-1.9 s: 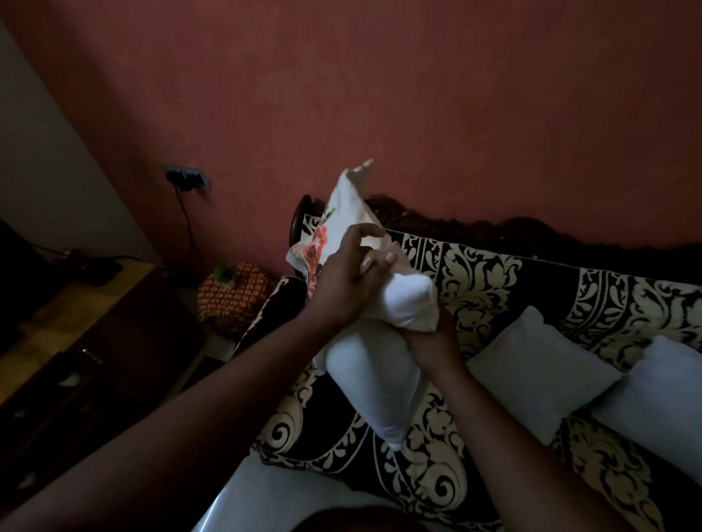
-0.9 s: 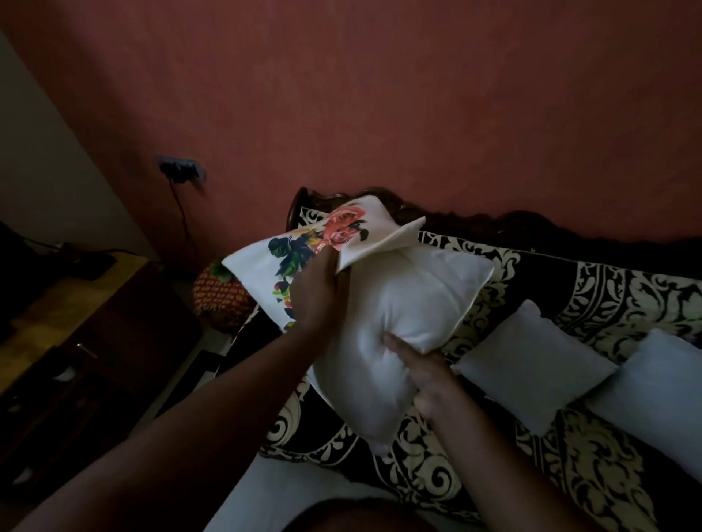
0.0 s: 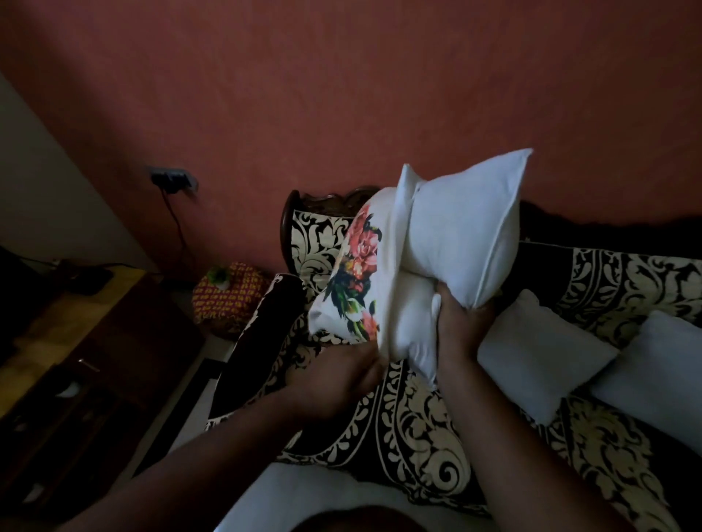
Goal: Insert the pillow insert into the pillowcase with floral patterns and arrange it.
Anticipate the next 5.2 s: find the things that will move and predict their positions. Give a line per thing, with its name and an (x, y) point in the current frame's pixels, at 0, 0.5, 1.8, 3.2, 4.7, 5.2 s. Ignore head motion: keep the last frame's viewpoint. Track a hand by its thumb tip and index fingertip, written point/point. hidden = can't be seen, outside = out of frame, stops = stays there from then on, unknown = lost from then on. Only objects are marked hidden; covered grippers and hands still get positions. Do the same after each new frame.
white pillow insert: (439, 258) (384, 280) (379, 326) (433, 255) (376, 405) (378, 366)
white floral pillowcase: (362, 269) (321, 237) (316, 235) (374, 282) (345, 271) (359, 259)
left hand: (384, 363)/(370, 367) (336, 231)/(320, 233) (370, 251)/(357, 230) (412, 346)/(387, 354) (404, 289)/(409, 294) (378, 341)/(351, 323)
right hand: (439, 279)/(467, 271) (376, 319)/(391, 299) (377, 289)/(393, 280) (412, 296)/(452, 287) (379, 332)/(374, 319) unknown

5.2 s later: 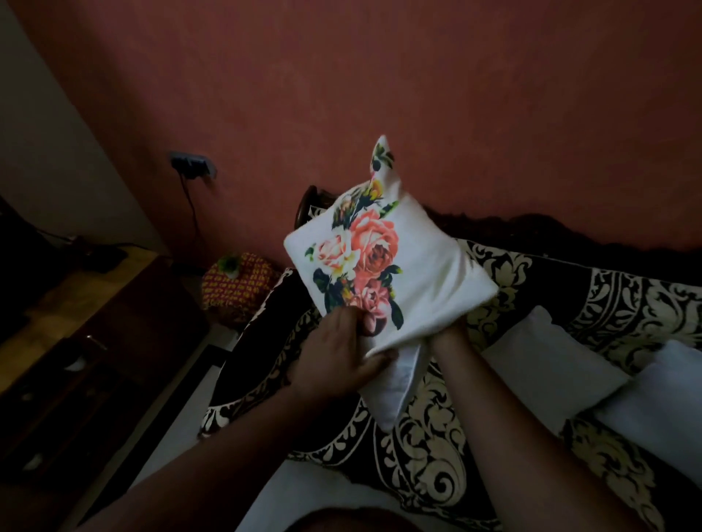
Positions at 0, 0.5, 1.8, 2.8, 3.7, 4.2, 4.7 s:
white pillow insert: (388, 373) (394, 334) (444, 320) (372, 313) (405, 344) (412, 327) (383, 361)
white floral pillowcase: (378, 263) (361, 252) (413, 290) (337, 345) (371, 387) (350, 374) (339, 293)
left hand: (391, 348)/(365, 327) (356, 309)/(353, 304) (405, 346)/(400, 363) (369, 265)/(361, 271) (350, 325)/(346, 339) (380, 298)/(362, 325) (397, 308)/(372, 316)

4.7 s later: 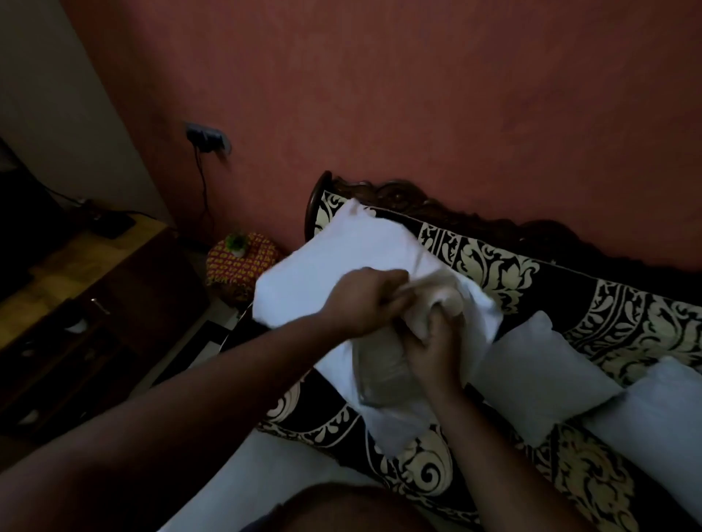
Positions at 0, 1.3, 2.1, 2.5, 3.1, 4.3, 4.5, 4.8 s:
white pillow insert: (393, 346) hidden hidden (387, 314) (373, 301) (400, 269) (404, 263) (408, 261)
white floral pillowcase: (356, 274) (357, 278) (354, 257) (338, 325) (329, 326) (405, 261) (363, 253) (372, 279)
left hand: (414, 293)/(389, 299) (429, 280)/(427, 297) (451, 303)/(443, 314) (384, 239)/(390, 240) (359, 219)/(361, 211) (373, 244)/(371, 253) (383, 210)/(386, 185) (362, 205)/(362, 185)

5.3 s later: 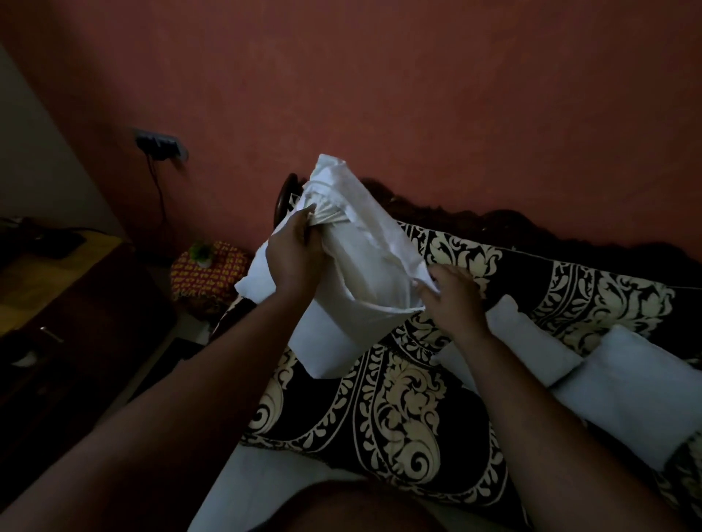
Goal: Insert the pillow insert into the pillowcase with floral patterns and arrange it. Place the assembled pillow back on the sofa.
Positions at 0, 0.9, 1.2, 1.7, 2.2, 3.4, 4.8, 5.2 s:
white floral pillowcase: (335, 291) (317, 314) (335, 350) (357, 377) (364, 390) (366, 381) (368, 379) (368, 392)
left hand: (307, 222)/(308, 206) (337, 289)/(331, 272) (347, 328)/(351, 318) (347, 345)/(336, 334) (354, 359)/(351, 344) (361, 378)/(355, 358) (368, 376)/(364, 354) (364, 394)/(362, 369)
right hand: (415, 280)/(426, 288) (309, 305)/(341, 277) (368, 313)/(391, 292) (390, 342)/(389, 349) (399, 352)/(405, 367) (366, 394)/(378, 379) (370, 373)/(386, 359) (366, 389)/(382, 373)

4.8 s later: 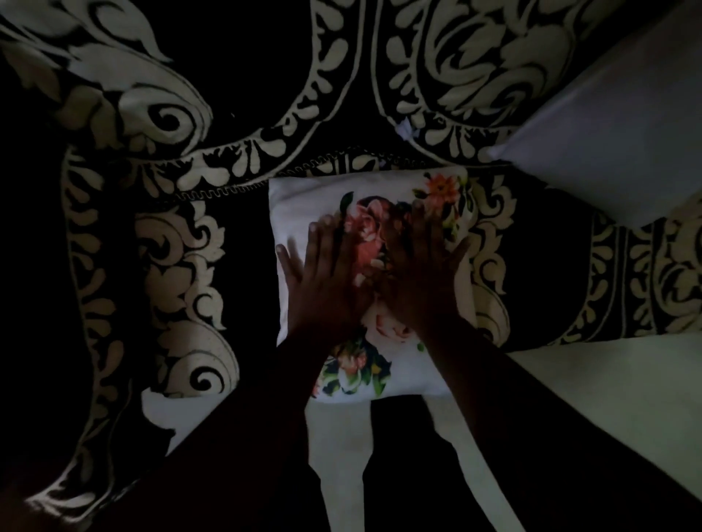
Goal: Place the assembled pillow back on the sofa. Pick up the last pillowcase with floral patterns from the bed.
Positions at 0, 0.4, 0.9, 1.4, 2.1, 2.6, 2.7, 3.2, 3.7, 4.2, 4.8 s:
white floral pillowcase: (371, 283) (372, 283) (371, 286) (369, 280) (368, 267) (353, 223) (330, 191) (247, 72) (237, 71) (224, 81) (181, 29)
left hand: (369, 276)/(345, 228) (365, 269)/(347, 230) (376, 246)/(361, 201) (376, 249)/(352, 200) (385, 355)/(342, 286) (272, 227)/(221, 195) (215, 198)/(149, 154) (21, 109)/outside outside outside unknown
right hand: (371, 264)/(397, 215) (366, 262)/(387, 221) (373, 240)/(387, 200) (379, 239)/(399, 196) (393, 346)/(434, 286) (410, 210)/(448, 181) (382, 170)/(437, 131) (245, 72)/(315, 10) (191, 41)/(274, 2) (205, 131)/(321, 90) unknown

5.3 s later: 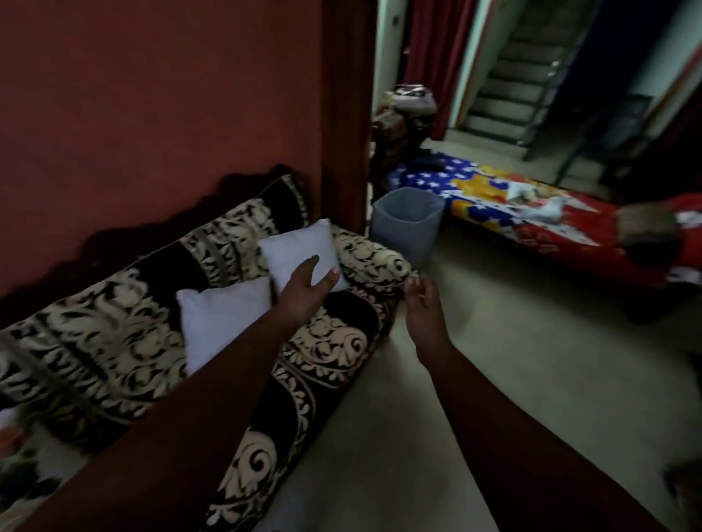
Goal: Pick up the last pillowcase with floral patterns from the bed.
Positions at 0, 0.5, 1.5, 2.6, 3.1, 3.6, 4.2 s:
left hand: (339, 266)/(320, 257) (508, 194)/(490, 195) (584, 177)/(565, 168) (581, 148)/(566, 147) (572, 147)/(559, 147) (553, 141)/(537, 146) (547, 176)/(534, 179)
right hand: (406, 279)/(414, 277) (567, 219)/(578, 223) (628, 194)/(632, 202) (614, 159)/(615, 166) (598, 153)/(598, 161) (576, 144)/(577, 154) (555, 187)/(557, 193)

